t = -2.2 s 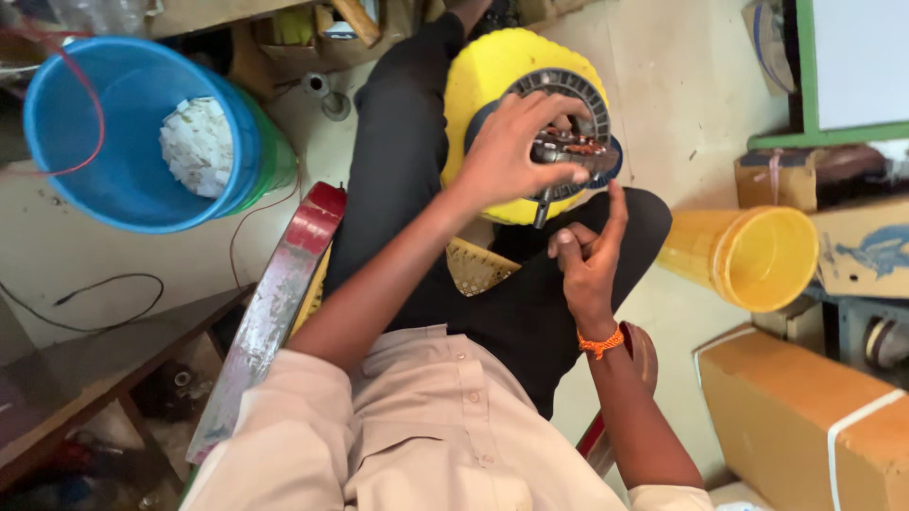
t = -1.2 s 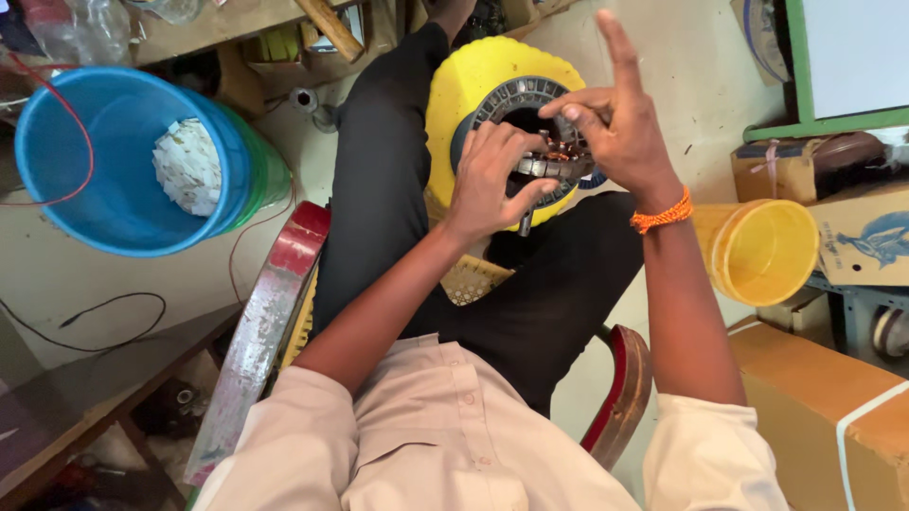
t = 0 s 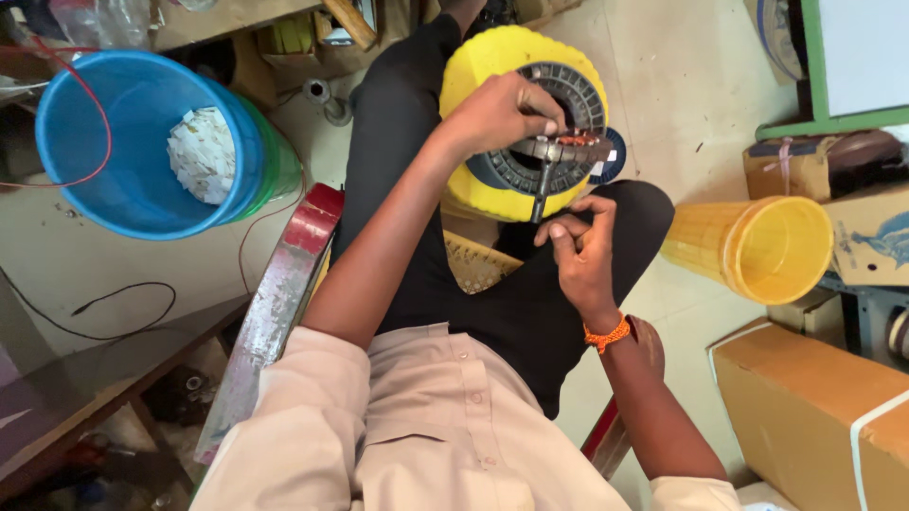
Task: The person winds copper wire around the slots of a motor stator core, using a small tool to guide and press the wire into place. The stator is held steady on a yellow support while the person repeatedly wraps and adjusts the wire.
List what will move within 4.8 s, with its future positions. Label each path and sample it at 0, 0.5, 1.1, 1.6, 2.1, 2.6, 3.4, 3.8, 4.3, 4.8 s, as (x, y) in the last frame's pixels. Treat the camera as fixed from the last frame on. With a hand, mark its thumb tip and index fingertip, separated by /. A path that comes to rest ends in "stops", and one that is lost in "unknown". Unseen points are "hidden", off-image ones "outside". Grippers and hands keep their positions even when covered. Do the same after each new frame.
metal stator core with shaft: (554, 150) (555, 152) (557, 153) (562, 160) (556, 159) (521, 154) (518, 159) (522, 161) (527, 159) (517, 157)
thin copper wire: (577, 139) (580, 138) (581, 139) (589, 141) (581, 142) (554, 137) (564, 141) (579, 141) (576, 138) (545, 141)
left hand: (559, 129)/(568, 117) (560, 166)/(567, 126) (564, 167)/(566, 132) (559, 175)/(568, 138) (550, 175)/(557, 136) (521, 160)/(523, 131) (519, 169)/(516, 139) (522, 170)/(517, 139) (522, 168)/(518, 139) (534, 128)/(527, 120)
right hand: (558, 222)/(576, 207) (641, 237)/(681, 193) (619, 133)/(688, 56) (646, 161)/(708, 66) (628, 140)/(684, 49) (565, 101)/outside (566, 109)/outside (600, 125)/(644, 12) (611, 84)/outside (551, 68)/outside

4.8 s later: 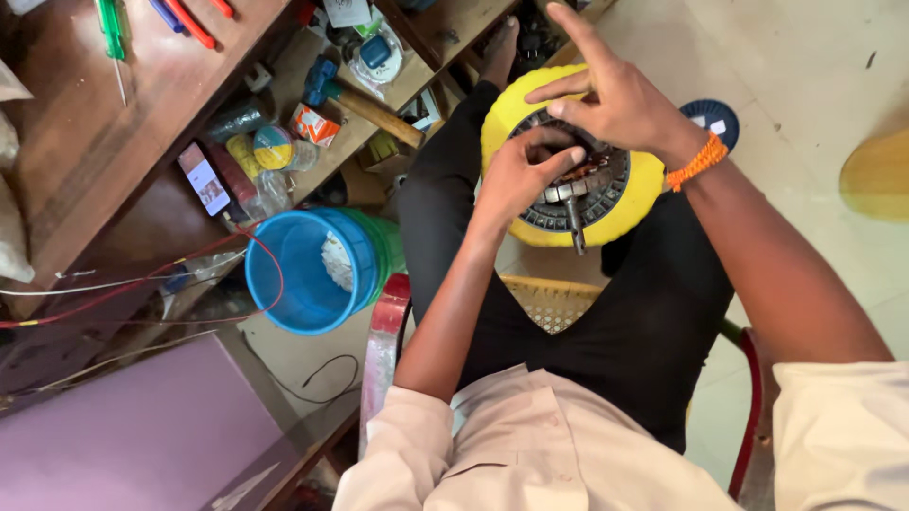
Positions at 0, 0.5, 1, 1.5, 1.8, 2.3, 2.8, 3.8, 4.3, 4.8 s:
metal stator core with shaft: (568, 187) (572, 180) (576, 176) (581, 179) (580, 180) (588, 185) (596, 178) stops
thin copper wire: (582, 169) (579, 167) (588, 160) (600, 160) (587, 172) (603, 167) (614, 158) (615, 156) (627, 155) (608, 163)
left hand: (573, 157)/(568, 149) (562, 163)/(571, 157) (561, 158)/(568, 152) (585, 187)/(569, 164) (586, 189)/(571, 164) (597, 198)/(578, 170) (603, 152)/(609, 139) (592, 158)/(597, 141) (610, 194)/(592, 160) (597, 188)/(584, 167)
right hand: (555, 109)/(552, 0) (588, 228)/(590, 140) (583, 266)/(578, 204) (701, 225)/(757, 147) (633, 157)/(681, 59) (596, 77)/outside (590, 100)/outside (609, 242)/(623, 172) (689, 258)/(749, 185) (652, 146)/(718, 43)

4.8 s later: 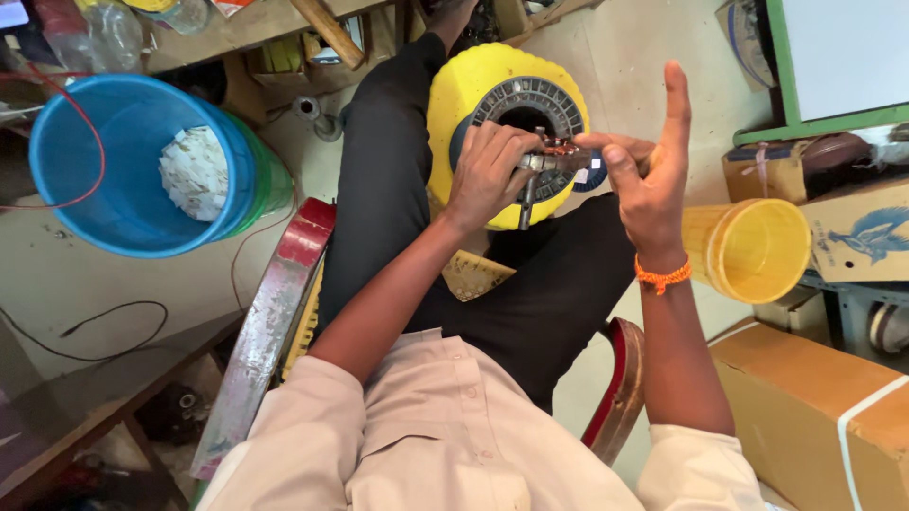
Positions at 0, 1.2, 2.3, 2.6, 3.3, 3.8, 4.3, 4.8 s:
left hand: (532, 172)/(536, 145) (543, 171)/(544, 142) (551, 183)/(545, 143) (571, 139)/(556, 136) (545, 145)/(555, 134) (547, 165)/(545, 130) (542, 176)/(540, 146) (545, 177)/(541, 145)
right hand: (609, 143)/(679, 75) (623, 131)/(667, 58) (609, 96)/(641, 21) (568, 84)/(596, 7) (553, 201)/(596, 131) (547, 240)/(585, 196) (601, 190)/(671, 132) (590, 151)/(618, 69)

